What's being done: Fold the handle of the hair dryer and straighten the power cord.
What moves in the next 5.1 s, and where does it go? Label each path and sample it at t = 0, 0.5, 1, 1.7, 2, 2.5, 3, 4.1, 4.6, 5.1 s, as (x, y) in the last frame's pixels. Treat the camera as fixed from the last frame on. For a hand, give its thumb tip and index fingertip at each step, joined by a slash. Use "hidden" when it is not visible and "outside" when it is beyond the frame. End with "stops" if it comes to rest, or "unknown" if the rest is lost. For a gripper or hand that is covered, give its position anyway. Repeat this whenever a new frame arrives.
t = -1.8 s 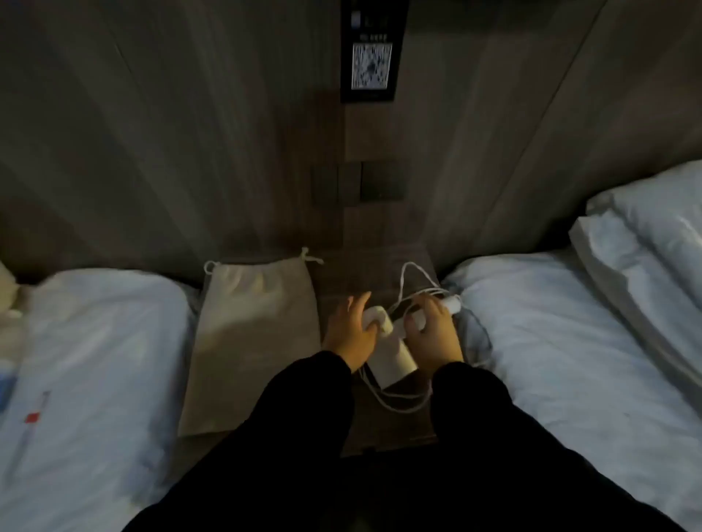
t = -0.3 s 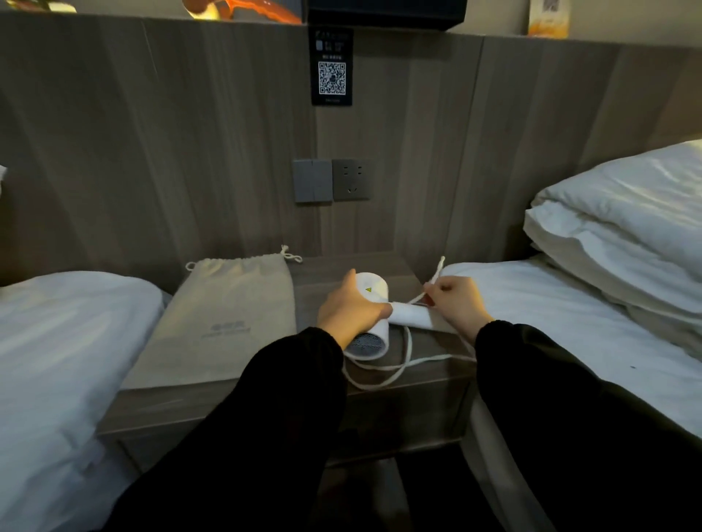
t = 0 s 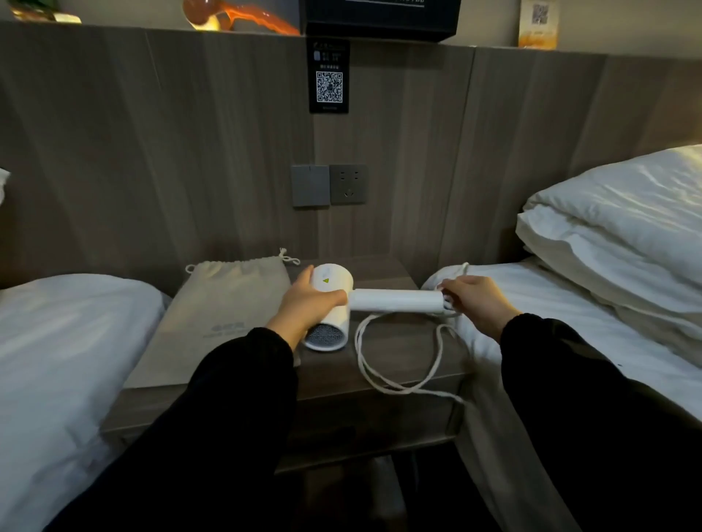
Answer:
left hand: (352, 296)/(319, 268) (337, 283)/(325, 279) (342, 279)/(308, 273) (383, 348)/(382, 350) (364, 343)/(366, 343) (384, 379)/(383, 349) (422, 465)/(414, 408) (352, 329)/(364, 338) (372, 337)/(381, 350) (345, 297)/(315, 284)
right hand: (443, 285)/(442, 294) (486, 309)/(475, 309) (452, 314)/(436, 332) (492, 334)/(496, 356) (465, 340)/(485, 363) (477, 313)/(468, 298) (484, 304)/(483, 274) (506, 409)/(497, 422) (417, 398)/(451, 415) (385, 314)/(394, 288)

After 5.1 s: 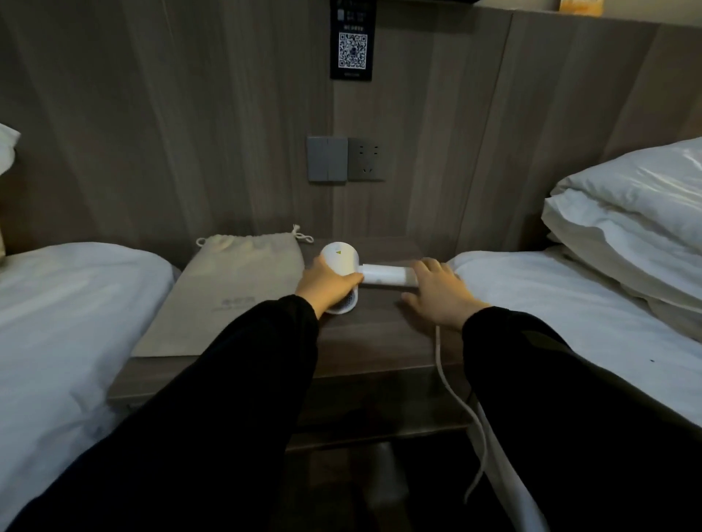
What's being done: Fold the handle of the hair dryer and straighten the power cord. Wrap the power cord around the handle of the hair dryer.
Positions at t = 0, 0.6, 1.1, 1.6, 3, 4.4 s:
white hair dryer with power cord: (351, 273) (363, 284) (367, 393) (354, 412) (385, 430) (405, 400)
left hand: (361, 274)/(330, 260) (358, 287)/(347, 276) (362, 419)/(356, 366) (356, 418)/(349, 373) (378, 415)/(341, 338) (400, 482)/(379, 415)
right hand: (403, 294)/(412, 268) (431, 297)/(433, 285) (417, 413)/(448, 436) (407, 414)/(443, 446) (427, 383)/(464, 432) (472, 386)/(457, 409)

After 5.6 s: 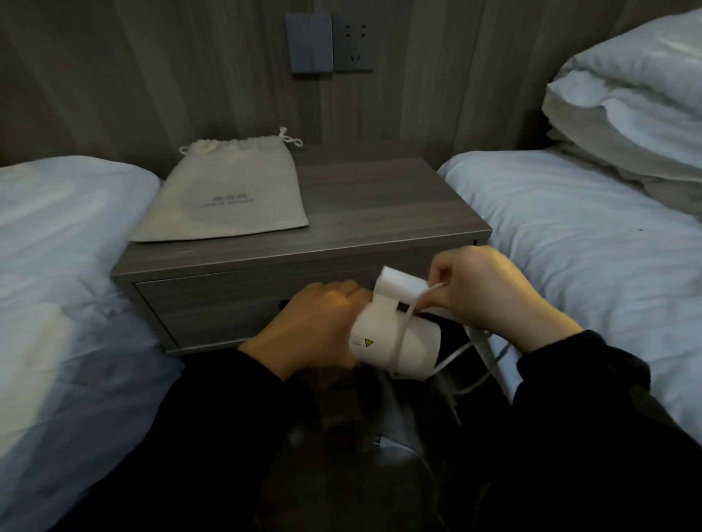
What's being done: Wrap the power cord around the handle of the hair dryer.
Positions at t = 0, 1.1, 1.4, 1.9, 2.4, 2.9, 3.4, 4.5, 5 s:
white hair dryer with power cord: (399, 329) (429, 342) (421, 344) (403, 285) (386, 262) (381, 261) (373, 258) (376, 318) (380, 343)
left hand: (370, 357)/(372, 307) (393, 373)/(440, 306) (375, 367)/(426, 307) (390, 346)/(388, 246) (388, 309)/(357, 223) (391, 304)/(354, 222) (383, 292)/(363, 233) (374, 359)/(371, 270) (357, 379)/(386, 295)
right hand: (416, 302)/(435, 292) (430, 273)/(437, 316) (425, 276)/(421, 317) (438, 286)/(422, 278) (455, 221)/(408, 265) (424, 273)/(408, 269) (415, 240)/(399, 306) (413, 363)/(429, 366) (411, 344)/(384, 332)

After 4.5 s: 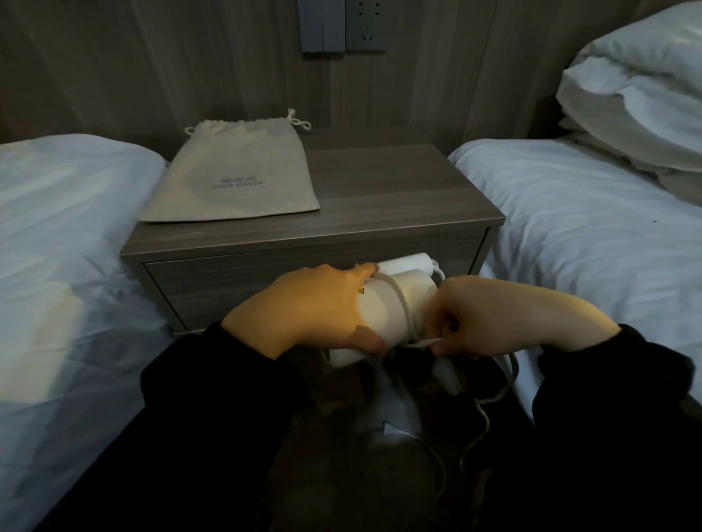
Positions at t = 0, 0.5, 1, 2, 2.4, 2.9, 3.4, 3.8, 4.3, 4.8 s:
white hair dryer with power cord: (391, 303) (393, 328) (412, 330) (417, 335) (410, 340) (399, 306) (390, 302) (389, 322) (407, 328) (408, 332)
left hand: (388, 343)/(385, 255) (368, 363)/(398, 280) (381, 357)/(415, 266) (392, 354)/(438, 296) (376, 366)/(418, 305) (382, 345)/(396, 272) (390, 315)/(389, 279) (398, 329)/(389, 299) (387, 363)/(406, 284) (384, 356)/(421, 288)
right hand: (427, 348)/(445, 350) (425, 329)/(399, 316) (441, 296)/(447, 285) (421, 279)/(428, 282) (458, 294)/(452, 292) (444, 288)/(458, 314) (430, 324)/(435, 339) (438, 346)/(459, 357) (438, 347)/(451, 340) (471, 304)/(453, 304)

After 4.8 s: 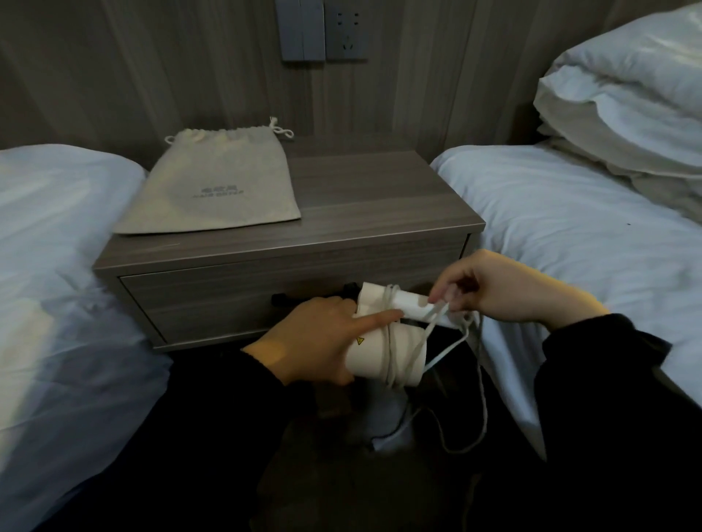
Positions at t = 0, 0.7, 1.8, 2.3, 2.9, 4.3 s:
white hair dryer with power cord: (391, 340) (400, 352) (403, 349) (396, 321) (381, 314) (386, 323)
left hand: (367, 365)/(403, 296) (375, 380)/(418, 311) (380, 384)/(415, 307) (377, 370)/(396, 284) (380, 335)/(373, 278) (391, 333)/(375, 295)
right hand: (453, 310)/(434, 311) (418, 291)/(427, 294) (414, 284)/(431, 311) (449, 296)/(445, 299) (418, 315)/(431, 341) (408, 343)/(425, 375)

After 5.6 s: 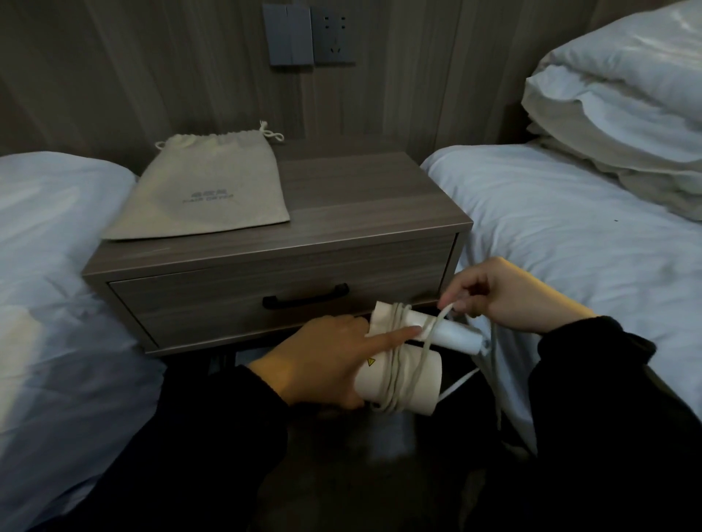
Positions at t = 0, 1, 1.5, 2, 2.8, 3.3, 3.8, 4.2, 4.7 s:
white hair dryer with power cord: (401, 362) (385, 334) (381, 312) (380, 339) (372, 346) (376, 349) (376, 341) (381, 337) (400, 361)
left hand: (374, 392)/(419, 316) (357, 380)/(387, 291) (386, 339)/(386, 278) (384, 366)/(368, 293) (351, 380)/(380, 296) (355, 384)/(379, 296) (361, 379)/(379, 288) (370, 376)/(380, 283) (375, 394)/(406, 298)
right hand: (450, 309)/(441, 311) (451, 299)/(450, 304) (456, 359)/(421, 370) (428, 346)/(424, 355) (399, 331)/(404, 336) (404, 324)/(402, 317) (400, 361)/(375, 313) (396, 363)/(376, 296) (403, 339)/(415, 318)

